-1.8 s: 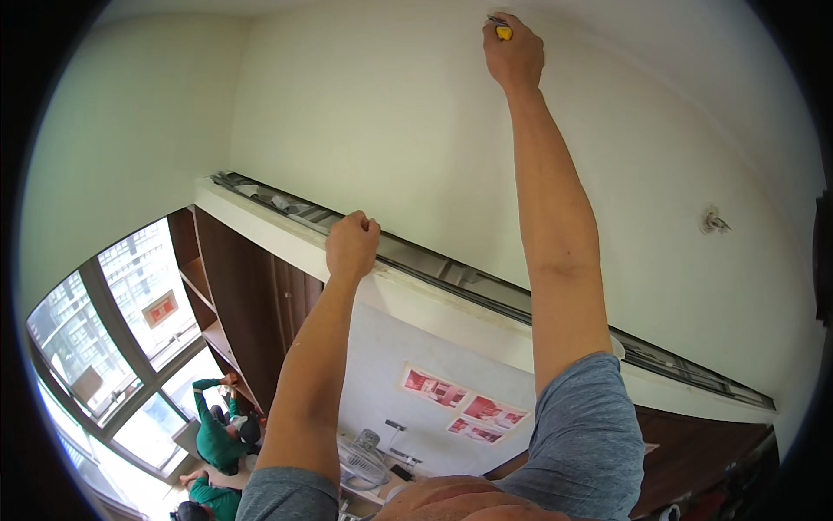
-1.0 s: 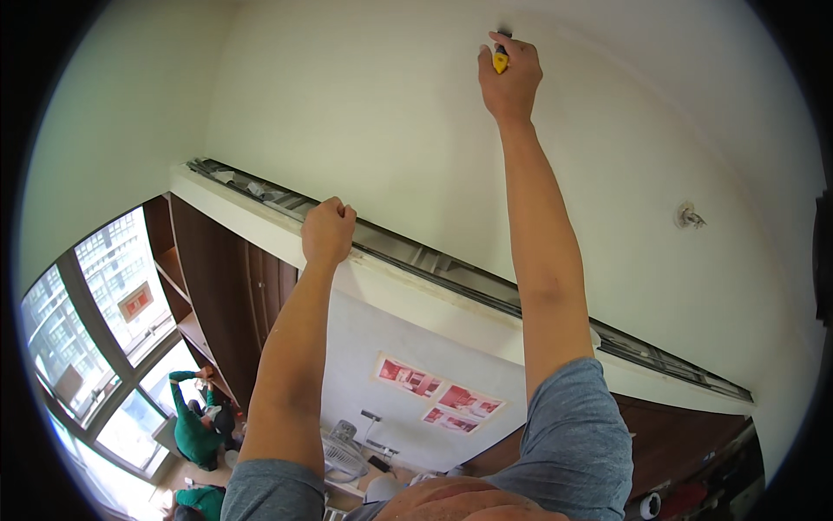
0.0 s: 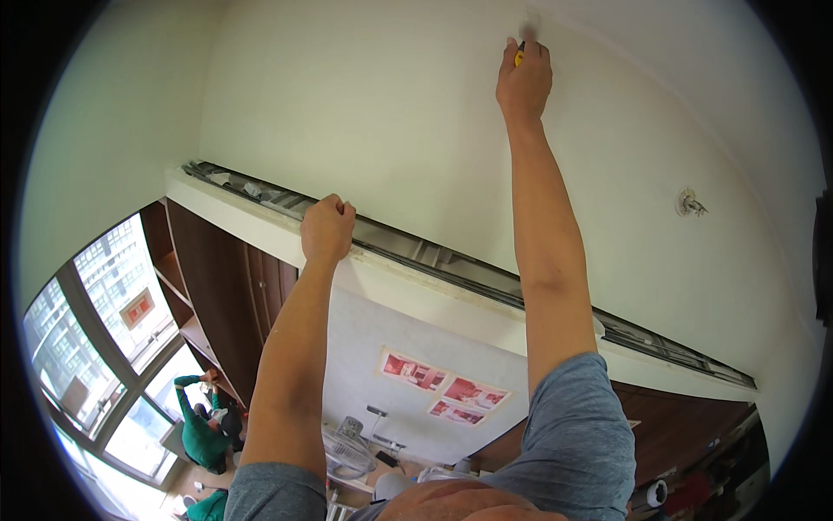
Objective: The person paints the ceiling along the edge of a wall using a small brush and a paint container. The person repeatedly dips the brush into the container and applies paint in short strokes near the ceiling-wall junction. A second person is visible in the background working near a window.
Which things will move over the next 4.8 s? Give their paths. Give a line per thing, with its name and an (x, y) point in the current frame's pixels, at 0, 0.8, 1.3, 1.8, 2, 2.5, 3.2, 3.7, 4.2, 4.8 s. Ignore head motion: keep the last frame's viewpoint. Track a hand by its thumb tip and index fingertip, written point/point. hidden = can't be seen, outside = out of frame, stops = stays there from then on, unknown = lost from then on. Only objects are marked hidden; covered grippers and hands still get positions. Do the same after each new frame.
small paintbrush with yellow and blue handle: (522, 49) (519, 47) (536, 56) (508, 38) (492, 34) (491, 39) (500, 33) (502, 23) (501, 19) (497, 17)
right hand: (510, 38)/(529, 31) (505, 40)/(522, 29) (526, 50)/(542, 39) (496, 38)/(511, 27) (481, 33)/(496, 20) (481, 31)/(494, 19) (491, 25)/(504, 18) (489, 17)/(506, 12) (488, 13)/(506, 9) (483, 13)/(499, 8)

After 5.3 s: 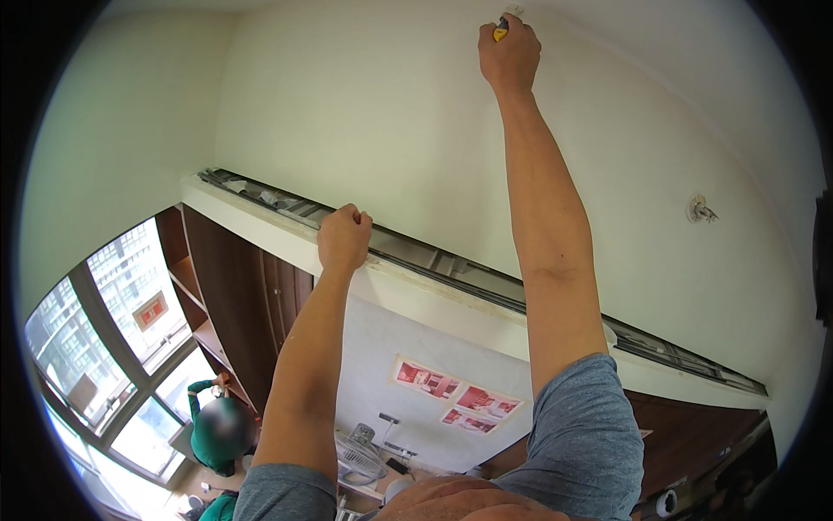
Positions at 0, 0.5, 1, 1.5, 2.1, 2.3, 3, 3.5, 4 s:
small paintbrush with yellow and blue handle: (502, 26) (499, 25) (495, 24) (491, 23) (511, 37) (526, 42) (571, 63) (578, 70) (651, 153)
right hand: (490, 23)/(505, 20) (485, 23)/(501, 17) (481, 23)/(495, 18) (478, 21)/(492, 15) (504, 36)/(517, 30) (515, 39)/(528, 32) (560, 59)/(574, 52) (568, 67)/(579, 58) (645, 155)/(644, 129)

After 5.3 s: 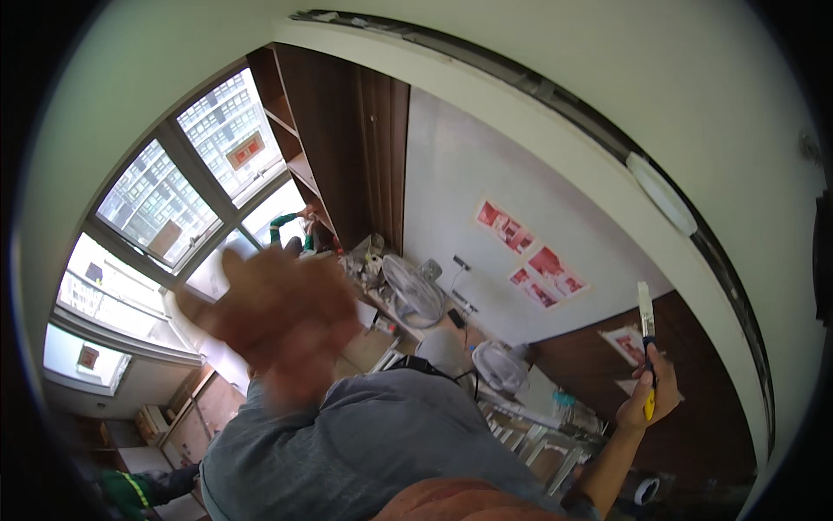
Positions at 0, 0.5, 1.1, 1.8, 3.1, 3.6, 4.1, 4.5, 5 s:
small paintbrush with yellow and blue handle: (648, 348) (659, 357) (663, 357) (743, 287) (688, 177) (696, 192) (702, 214) (732, 197) hidden
left hand: (269, 364)/(253, 318) outside outside (386, 504)/(400, 501) (386, 345)/(382, 322) (384, 329)/(373, 302) (448, 149)/(429, 147) (464, 37)/(457, 39) (464, 35)/(458, 38)
right hand: (647, 373)/(653, 346) (659, 369)/(663, 352) (662, 360)/(668, 351) (752, 293)/(746, 285) (692, 161)/(690, 184) (699, 184)/(695, 194) (702, 228)/(694, 213) (732, 205)/(727, 193) unknown

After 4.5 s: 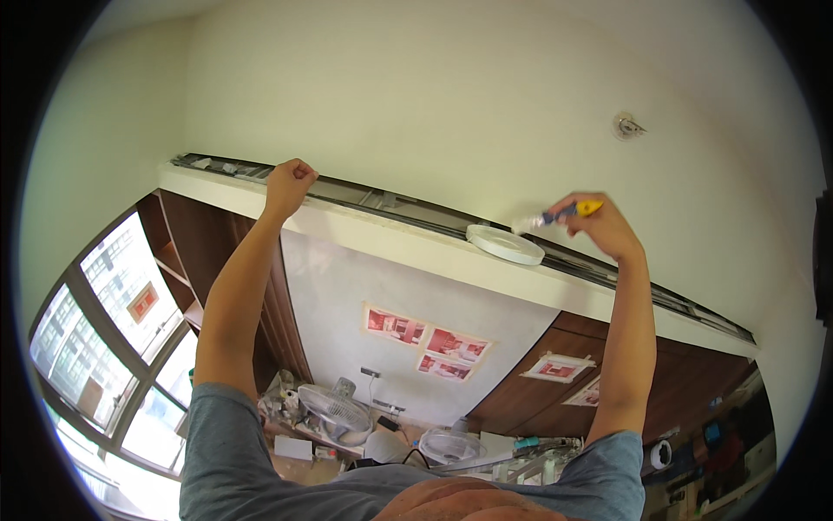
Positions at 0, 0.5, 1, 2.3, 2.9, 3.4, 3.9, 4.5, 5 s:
small paintbrush with yellow and blue handle: (560, 215) (568, 77) (506, 19) (504, 7) (505, 4) (503, 3) (501, 3) (496, 2) (494, 2)
right hand: (562, 221)/(554, 214) (561, 64)/(564, 70) (499, 12)/(504, 1) outside outside outside outside outside outside

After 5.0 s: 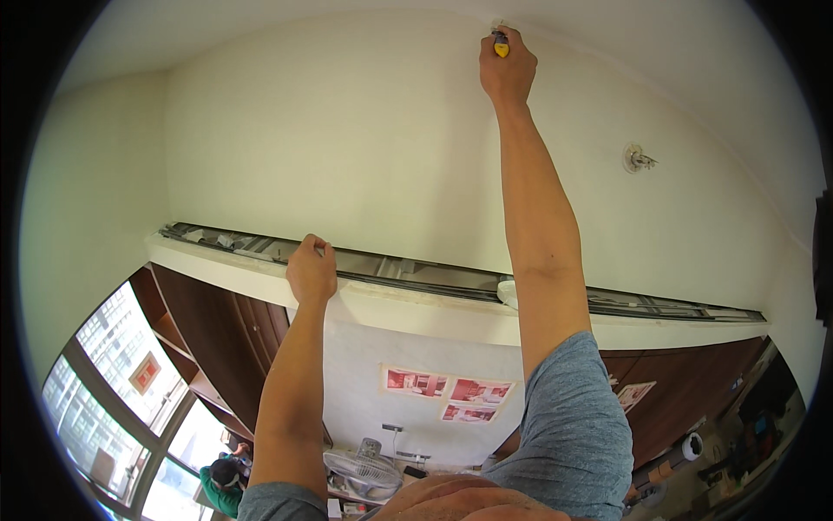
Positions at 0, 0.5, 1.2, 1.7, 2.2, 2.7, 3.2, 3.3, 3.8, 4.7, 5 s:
small paintbrush with yellow and blue handle: (500, 42) (496, 41) (490, 39) (486, 37) (480, 37) (472, 35) (471, 35) (476, 46) (510, 76) (528, 53) (522, 58)
right hand: (489, 37)/(497, 33) (486, 36)/(494, 32) (480, 34)/(488, 30) (475, 33)/(483, 29) (469, 32)/(477, 29) (462, 31)/(470, 28) (458, 33)/(462, 25) (464, 42)/(471, 30) (496, 59)/(493, 50) (519, 48)/(526, 42) (515, 51)/(519, 45)

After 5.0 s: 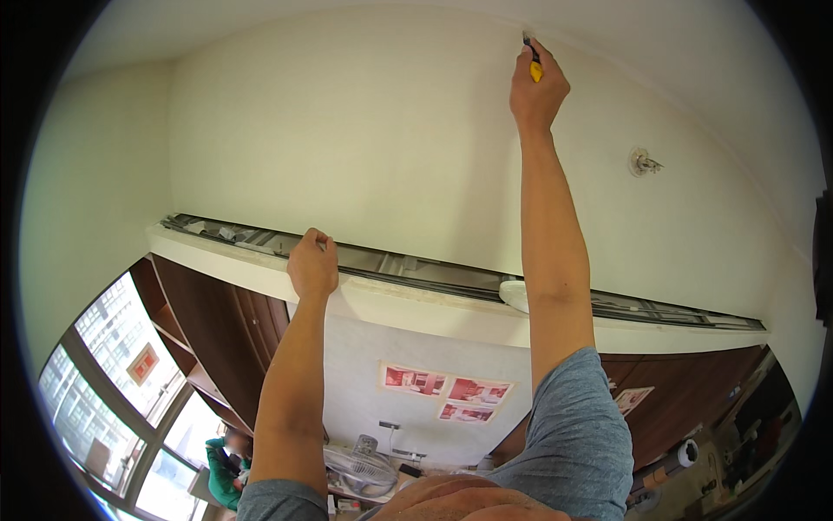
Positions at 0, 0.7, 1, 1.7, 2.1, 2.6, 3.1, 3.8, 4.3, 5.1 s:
small paintbrush with yellow and blue handle: (532, 57) (511, 51) (506, 45) (505, 42) (502, 41) (497, 38) (494, 36) (484, 33) (480, 33) (471, 31)
right hand: (526, 50)/(530, 44) (501, 44)/(509, 36) (494, 41)/(507, 35) (494, 36)/(504, 31) (491, 35)/(500, 31) (485, 33)/(494, 29) (481, 31)/(491, 28) (472, 29)/(481, 25) (467, 28)/(476, 23) (457, 27)/(467, 25)

